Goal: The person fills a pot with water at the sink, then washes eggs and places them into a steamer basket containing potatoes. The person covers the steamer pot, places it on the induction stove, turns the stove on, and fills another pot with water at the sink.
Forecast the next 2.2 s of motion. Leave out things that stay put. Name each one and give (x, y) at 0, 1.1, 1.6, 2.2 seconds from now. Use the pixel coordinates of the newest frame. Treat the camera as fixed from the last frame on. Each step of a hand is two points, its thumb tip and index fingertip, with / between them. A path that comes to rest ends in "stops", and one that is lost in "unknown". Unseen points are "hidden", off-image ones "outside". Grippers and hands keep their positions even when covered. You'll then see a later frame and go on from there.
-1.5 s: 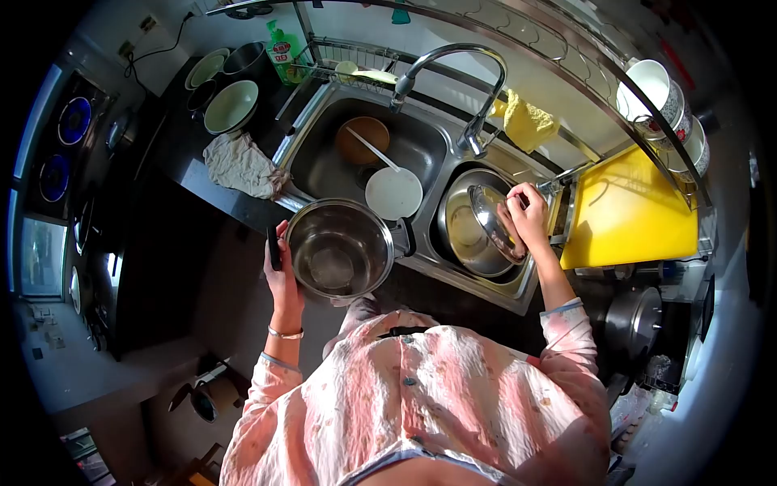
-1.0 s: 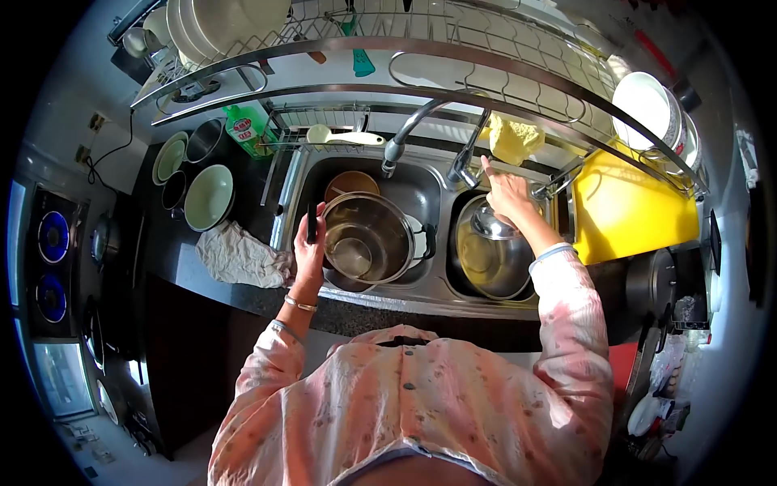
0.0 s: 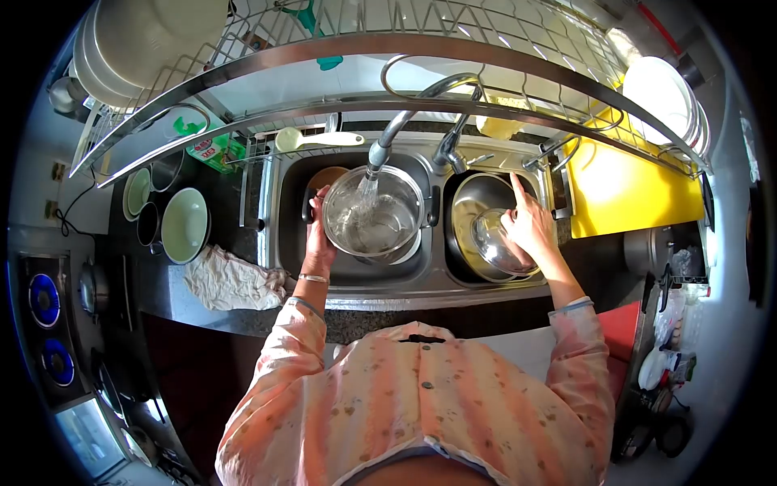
steel pot with black handles: (374, 214) (356, 253) (367, 263) (370, 219)
steel pot lid: (505, 242) (502, 282) (499, 288) (491, 289)
left hand: (311, 200)/(331, 187) (329, 197)/(329, 204) (336, 226)/(343, 237) (328, 189)/(332, 181)
right hand: (511, 214)/(518, 171) (515, 255)/(527, 220) (512, 261)/(522, 227) (503, 257)/(507, 227)

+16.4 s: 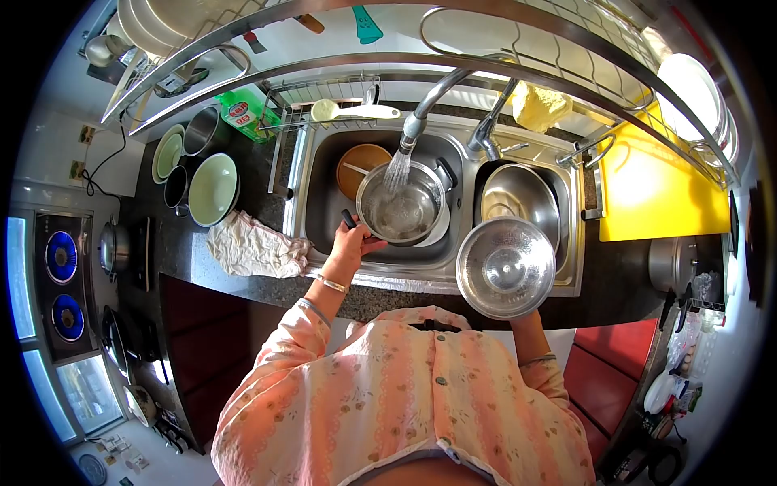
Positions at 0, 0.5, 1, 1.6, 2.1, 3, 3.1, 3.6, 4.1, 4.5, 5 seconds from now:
steel pot with black handles: hidden (400, 201) (398, 197) (394, 195) (396, 196) (393, 197) (387, 195) (395, 182) (383, 185) stops
steel pot lid: hidden hidden hidden (505, 267) (503, 266) (464, 222) (444, 213) (399, 187) (413, 215) (465, 251) (465, 240)

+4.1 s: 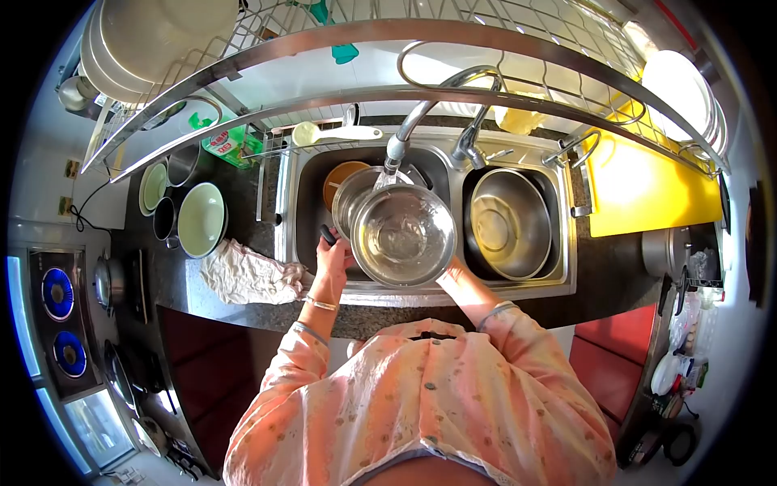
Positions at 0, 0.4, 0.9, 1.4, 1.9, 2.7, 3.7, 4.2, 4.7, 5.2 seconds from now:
steel pot with black handles: (370, 204) (375, 205) (375, 207) (378, 209) (379, 210) (381, 211) (383, 214) (386, 212) stops
steel pot lid: (403, 234) (458, 265) (457, 253) (470, 254) (478, 258) (498, 266) (456, 262) (459, 261) stops
right hand: (429, 229)/(416, 219) (484, 264)/(469, 251) (480, 259)/(478, 246) (499, 262)/(492, 251) (508, 269)/(496, 255) (518, 239)/(496, 223) (468, 232)/(450, 209) unknown

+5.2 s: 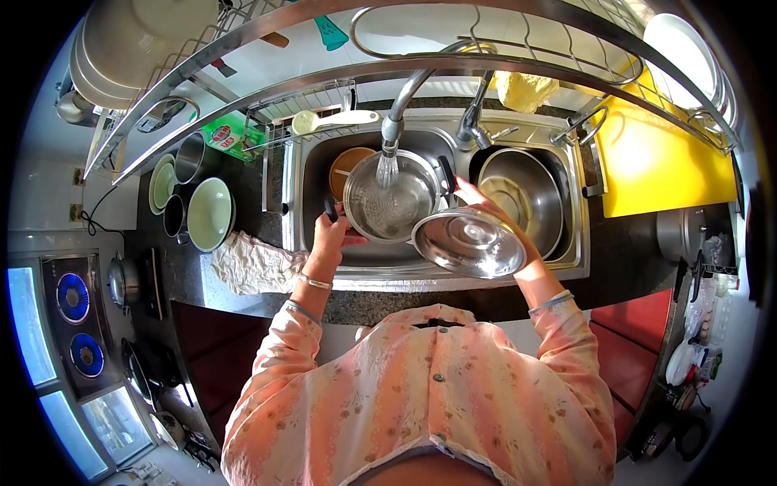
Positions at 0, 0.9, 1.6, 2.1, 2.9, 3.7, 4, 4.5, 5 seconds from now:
steel pot lid: (469, 242) (475, 239) (531, 232) (525, 232) (527, 218) (512, 187) stops
left hand: (348, 222)/(354, 205) (352, 225)/(359, 210) (354, 226)/(361, 212) (351, 230)/(357, 216) (354, 232)/(360, 216) (350, 231)/(354, 217) (350, 234)/(354, 220) (352, 239)/(356, 221) unknown
right hand: (481, 200)/(459, 185) (491, 197)/(466, 182) (536, 204)/(526, 173) (538, 190)/(523, 174) (530, 197)/(526, 160) (511, 174)/(498, 156) (507, 172)/(496, 154) stops

